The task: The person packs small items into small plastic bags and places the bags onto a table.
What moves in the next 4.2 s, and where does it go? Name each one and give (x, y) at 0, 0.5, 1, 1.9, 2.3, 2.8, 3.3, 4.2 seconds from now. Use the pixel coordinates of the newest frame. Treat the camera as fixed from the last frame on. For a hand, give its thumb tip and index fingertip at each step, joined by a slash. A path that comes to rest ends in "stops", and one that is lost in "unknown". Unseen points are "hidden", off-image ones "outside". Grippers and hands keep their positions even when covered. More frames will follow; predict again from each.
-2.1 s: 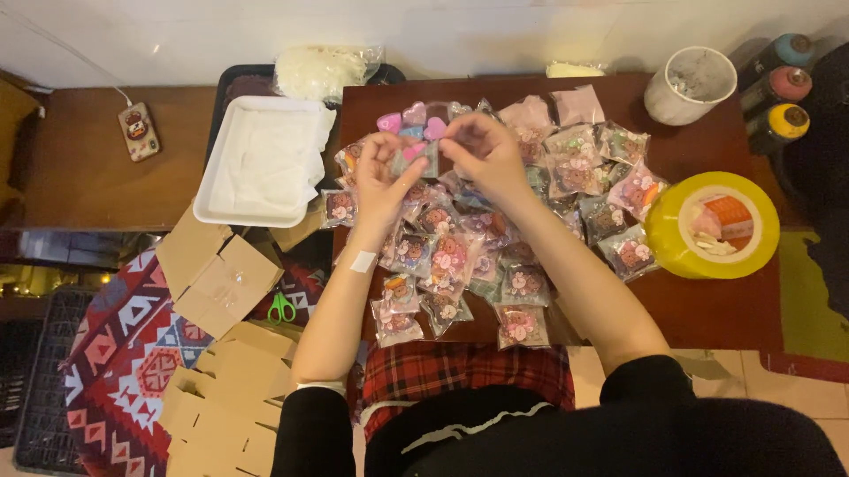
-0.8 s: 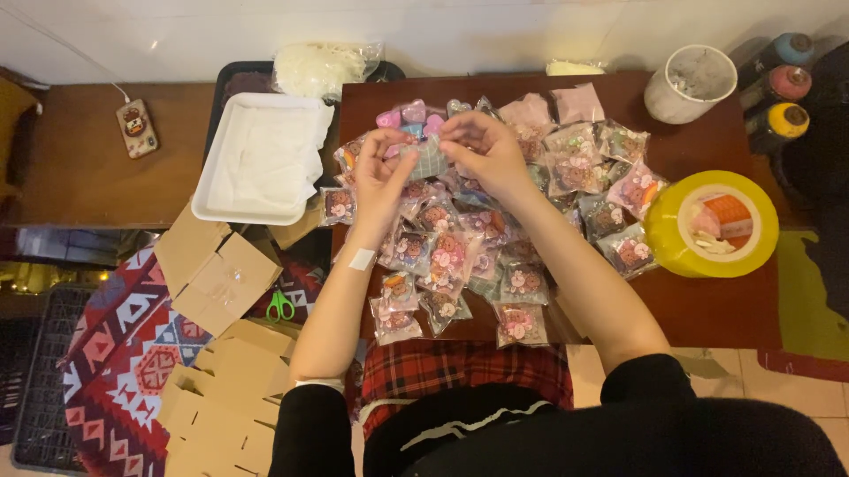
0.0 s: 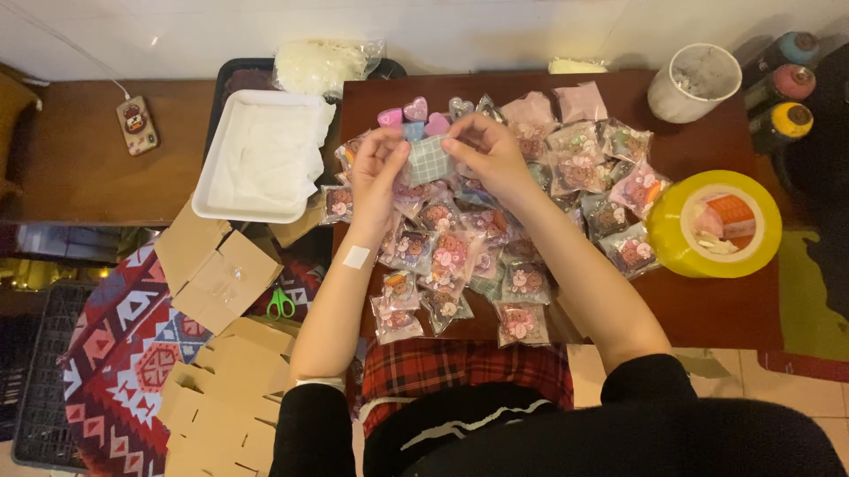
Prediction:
green checked plastic bag: (427, 160) (436, 168) (436, 166) (454, 133) (529, 183) stops
left hand: (407, 150)/(401, 141) (408, 156)/(405, 149) (398, 155)/(407, 149) (410, 159)/(406, 129) (407, 146)/(407, 136) (399, 158)/(393, 152) (414, 177)/(402, 171) (428, 190)/(404, 152)
right hand: (446, 145)/(453, 141) (455, 151)/(451, 145) (461, 149)/(452, 151) (470, 145)/(478, 122) (546, 154)/(547, 145) (533, 202)/(539, 173) (606, 316)/(626, 292) (602, 301)/(610, 295)

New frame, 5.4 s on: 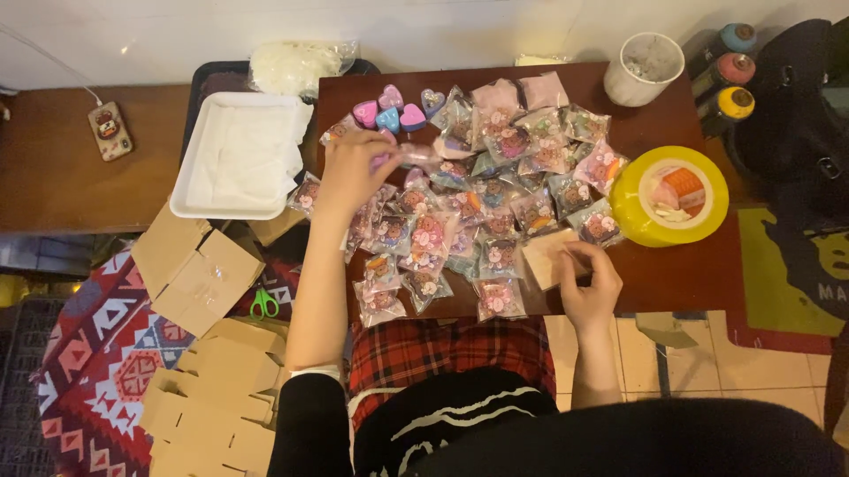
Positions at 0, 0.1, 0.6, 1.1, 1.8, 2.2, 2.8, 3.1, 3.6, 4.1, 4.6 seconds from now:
pale peach plastic bag: (549, 257) (550, 257) (552, 253) (549, 244) (507, 180) (433, 115) (384, 104) (387, 107) (381, 111) (381, 114) (373, 109)
filled pink flower-print bag: (417, 154) (423, 148) (538, 153) (527, 180) (527, 180) (527, 180) (527, 180) (527, 180) hidden hidden hidden
filled pink flower-print bag: (499, 297) (499, 297) (499, 297) (499, 297) (499, 297) (494, 305) (488, 268) (503, 248) (509, 195) (484, 166) (484, 166)
filled dark flower-print bag: (499, 257) (499, 257) (499, 257) (499, 257) (499, 257) (499, 257) (503, 238) (511, 229) (500, 218) (486, 206) (486, 206)
filled pink flower-print bag: (379, 303) (379, 303) (379, 303) (379, 303) (379, 303) (379, 303) (379, 303) (379, 303) (379, 303) (379, 303) (397, 327)
left hand: (399, 165)/(395, 154) (399, 153)/(394, 148) (505, 183)/(504, 163) (546, 237)/(551, 222) (490, 182)/(484, 175) (421, 131)/(407, 127) (375, 119)/(368, 108) (381, 122)/(374, 111) (381, 124)/(378, 113) (383, 126)/(375, 113) (376, 120)/(371, 113)
right hand: (567, 255)/(572, 245) (566, 254)/(572, 245) (570, 251)/(579, 243) (578, 237)/(576, 227) (535, 251)/(544, 240) (485, 332)/(495, 301) (479, 278)/(479, 255) (496, 270)/(484, 256) (518, 218)/(514, 209) (422, 315)/(407, 283) (419, 324)/(388, 324)

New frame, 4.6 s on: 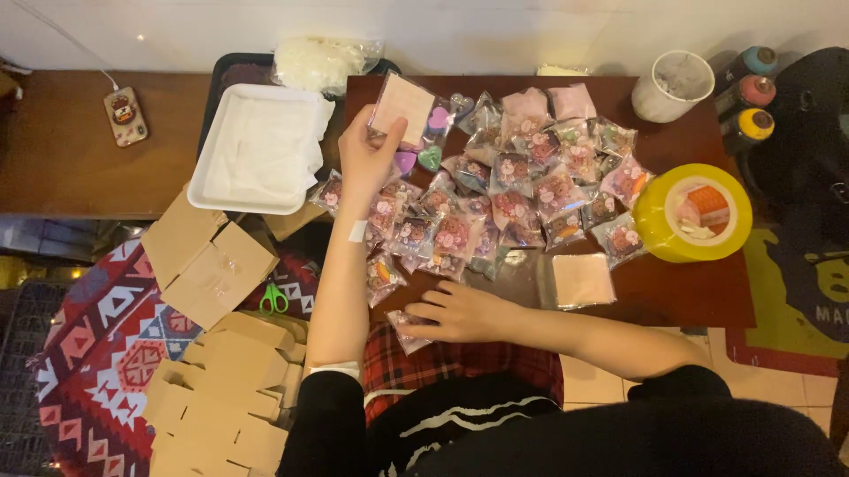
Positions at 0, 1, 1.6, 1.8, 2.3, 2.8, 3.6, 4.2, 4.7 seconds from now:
pale peach plastic bag: (402, 110) (426, 124) (383, 105) (386, 105) (441, 135) (457, 148) (465, 165) (478, 179) (484, 189)
green and blue heart: (430, 158) (430, 158) (419, 157) (428, 129) (480, 149) (487, 158) (471, 164) hidden hidden
filled pink flower-print bag: (411, 329) (592, 133) hidden hidden hidden hidden hidden hidden hidden
left hand: (403, 121)/(398, 114) (418, 134)/(420, 123) (383, 112)/(380, 121) (386, 111)/(384, 117) (436, 141)/(437, 139) (461, 165)/(459, 143) (468, 177)/(460, 152) (463, 168)/(466, 157) (458, 175)/(463, 170)
right hand: (434, 326)/(403, 326) (583, 130)/(594, 118) (419, 176)/(421, 139) (423, 148)/(428, 112) (484, 172)/(493, 151) (486, 171)/(497, 152) (487, 181)/(514, 157) (503, 167)/(509, 157) (517, 173)/(506, 174)

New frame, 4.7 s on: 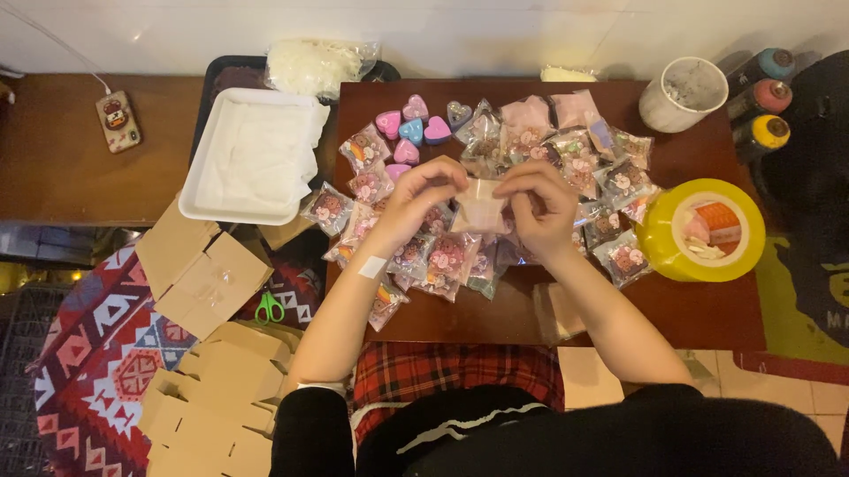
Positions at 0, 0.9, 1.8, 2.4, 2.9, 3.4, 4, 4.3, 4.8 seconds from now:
pale peach plastic bag: (480, 207) (591, 151) hidden hidden hidden hidden hidden hidden hidden
pale peach plastic bag: (566, 310) (566, 310) (566, 310) (560, 302) (541, 290) (528, 278) (435, 154) (427, 150) (381, 141)
stack of empty plastic bags: (560, 311) (560, 311) (560, 311) (556, 312) (535, 301) (535, 298) (529, 300) (526, 319) (526, 319)
left hand: (454, 191)/(459, 187) (413, 151)/(415, 139) (484, 196)/(489, 189) (551, 281)/(560, 251) (532, 274)/(532, 265) (507, 262)/(509, 256) (424, 159)/(408, 149) (414, 147)/(408, 154) (369, 128)/(370, 137)
right hand: (515, 190)/(503, 192) (591, 141)/(595, 134) (605, 269)/(613, 255) (573, 277)/(577, 267) (553, 291)/(546, 269) (541, 293)/(539, 277) (545, 273)/(541, 263) (506, 293)/(504, 274) (409, 189)/(408, 166)

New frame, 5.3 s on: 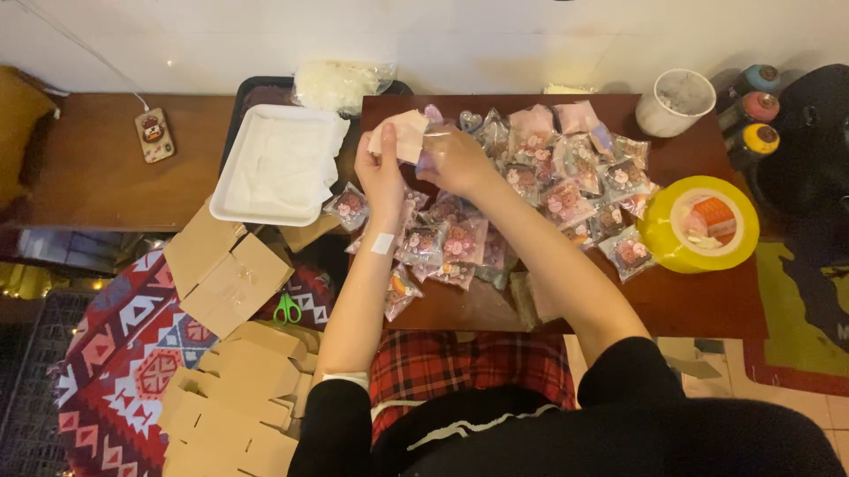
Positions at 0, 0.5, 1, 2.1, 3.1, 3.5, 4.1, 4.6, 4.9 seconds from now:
pale peach plastic bag: (402, 135) (434, 156) (448, 164) (474, 182) (479, 189) (488, 194) (483, 190) (550, 151) (580, 153)
purple and blue heart: (428, 159) (484, 179) (477, 177) hidden hidden hidden hidden hidden hidden
left hand: (387, 130)/(395, 134) (419, 145)/(429, 141) (435, 156)/(441, 158) (479, 198)/(480, 176) (465, 176)/(461, 173) (469, 181)/(471, 176) (462, 176)/(470, 174) (437, 168)/(426, 141) (370, 207)/(333, 177)
right hand: (421, 176)/(416, 148) (477, 194)/(486, 179) (481, 193)/(486, 175) (494, 185)/(522, 165) (507, 179)/(507, 164) (512, 181)/(510, 172) (504, 184)/(500, 176) (569, 156)/(577, 145) (573, 166)/(568, 160)

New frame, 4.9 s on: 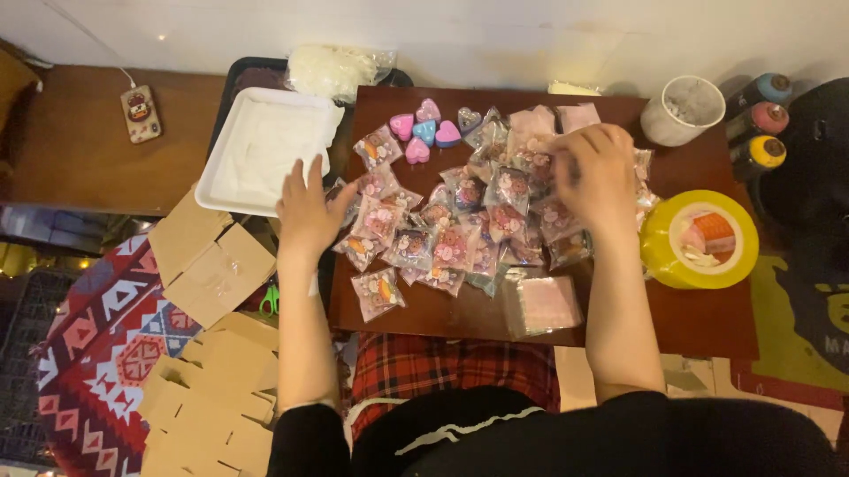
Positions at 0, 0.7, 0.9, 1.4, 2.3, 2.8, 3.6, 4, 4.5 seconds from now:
pale peach plastic bag: (570, 140) (639, 145) (630, 145) stops
pink plastic bag: (548, 303) (548, 303) (548, 303) (548, 303) (546, 273) (537, 278) (423, 122) stops
stack of empty plastic bags: (543, 305) (543, 305) (543, 305) (543, 305) (543, 285) (543, 289) (547, 285) (537, 276) (537, 276)
silver and blue heart: (468, 119) (468, 119) (468, 119) (468, 119) (468, 119) (468, 119) (468, 119) (471, 104) (457, 87)
left hand: (354, 191)/(316, 158) (383, 188)/(371, 156) (377, 181)/(366, 150) (371, 171)/(363, 144) (537, 262)/(546, 234) (514, 265)/(516, 251) (416, 144)/(398, 149) (421, 146)/(404, 138) (427, 147)/(417, 139)
right hand: (564, 153)/(560, 146) (674, 141)/(675, 135) (625, 184)/(627, 179) (616, 232)/(635, 216) (566, 264)/(574, 251) (549, 287)/(544, 267) (561, 259)/(559, 250) (494, 132)/(486, 96) (460, 94)/(452, 78)

